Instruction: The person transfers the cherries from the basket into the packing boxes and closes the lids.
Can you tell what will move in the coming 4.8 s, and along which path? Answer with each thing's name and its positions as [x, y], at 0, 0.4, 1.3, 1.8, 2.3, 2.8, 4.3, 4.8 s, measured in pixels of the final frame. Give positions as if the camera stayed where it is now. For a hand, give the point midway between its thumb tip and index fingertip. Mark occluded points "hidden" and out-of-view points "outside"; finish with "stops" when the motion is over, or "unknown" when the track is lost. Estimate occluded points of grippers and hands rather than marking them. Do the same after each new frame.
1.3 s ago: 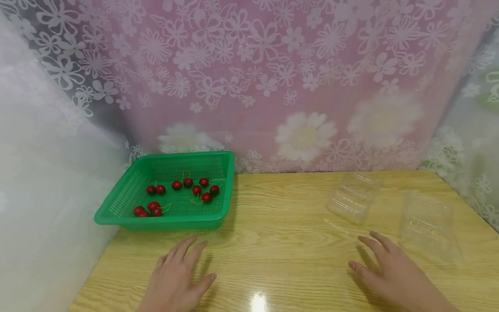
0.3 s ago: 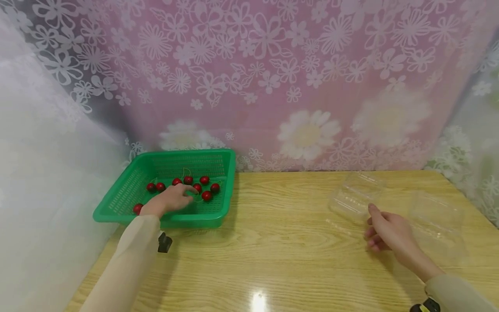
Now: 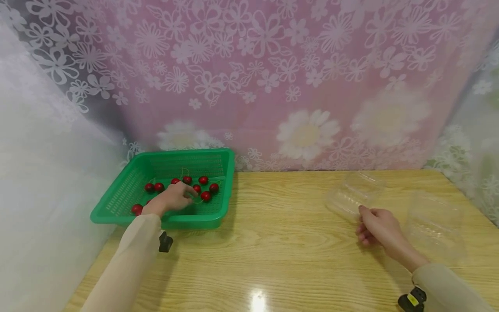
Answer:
clear plastic clamshell box: [351, 202] [329, 207] [315, 211] [312, 210] [310, 211] [304, 212] stops
pair of red cherries: [201, 192] [194, 202] [198, 195] [206, 179] [245, 189] [282, 208] [308, 225] [308, 224]
left hand: [201, 198] [202, 194] [200, 184] [204, 166] [242, 176] [282, 195] [297, 218] [284, 208]
right hand: [362, 214] [344, 226] [337, 232] [330, 236] [327, 237] [321, 239] stops

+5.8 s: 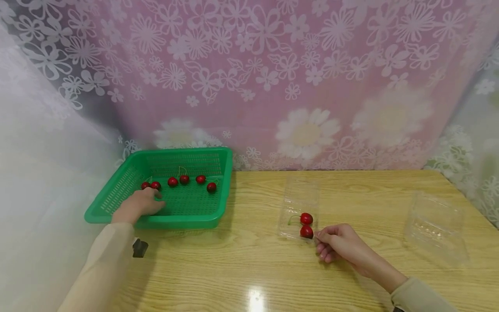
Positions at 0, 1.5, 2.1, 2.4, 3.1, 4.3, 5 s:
pair of red cherries: hidden [174, 202] [176, 207] [176, 206] [179, 187] [245, 197] [285, 211]
left hand: [169, 200] [183, 194] [183, 195] [182, 193] [178, 176] [240, 188] [280, 206]

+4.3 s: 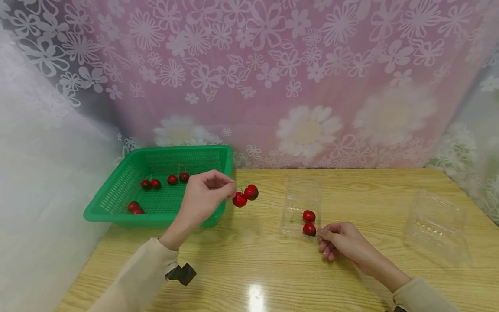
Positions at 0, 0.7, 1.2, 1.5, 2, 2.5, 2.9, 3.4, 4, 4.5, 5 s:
pair of red cherries: [246, 196] [286, 210] [294, 222] stops
left hand: [240, 187] [280, 205] [292, 210] [292, 209] [295, 209] [298, 213] [300, 209] [284, 203] [229, 183] [162, 185] [137, 205]

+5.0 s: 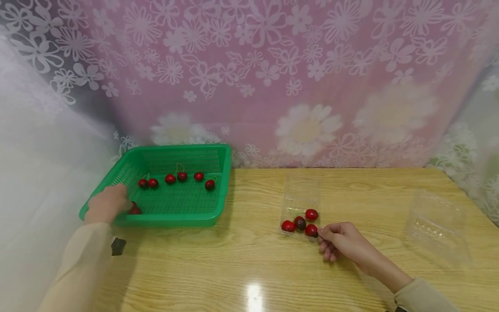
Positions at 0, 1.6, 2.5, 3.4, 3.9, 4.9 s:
pair of red cherries: [133, 208] [157, 204] [153, 202] [155, 204] [163, 207] [166, 200]
left hand: [134, 205] [161, 200] [160, 204] [165, 202] [169, 197] [169, 188]

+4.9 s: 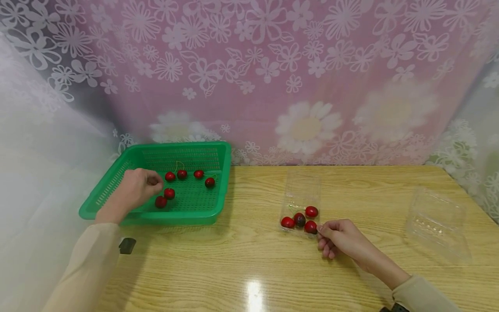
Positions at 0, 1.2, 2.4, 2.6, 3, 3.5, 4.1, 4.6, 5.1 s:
pair of red cherries: [165, 198] [208, 185] [254, 201] [262, 202] [274, 205] [289, 209] [291, 211] stops
left hand: [169, 186] [210, 177] [257, 193] [265, 195] [276, 199] [289, 202] [299, 206] [305, 214] [308, 220]

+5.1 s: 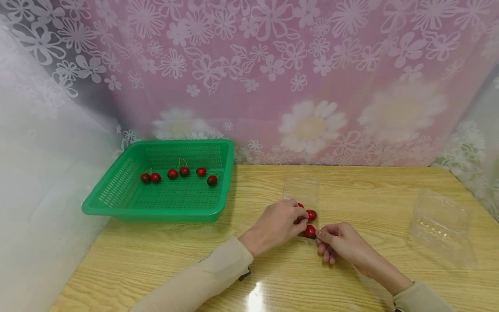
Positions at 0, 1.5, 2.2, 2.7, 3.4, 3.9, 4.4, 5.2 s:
left hand: [311, 220] [309, 220] [247, 156] [221, 160] [218, 176] [220, 179] [218, 172] [217, 170]

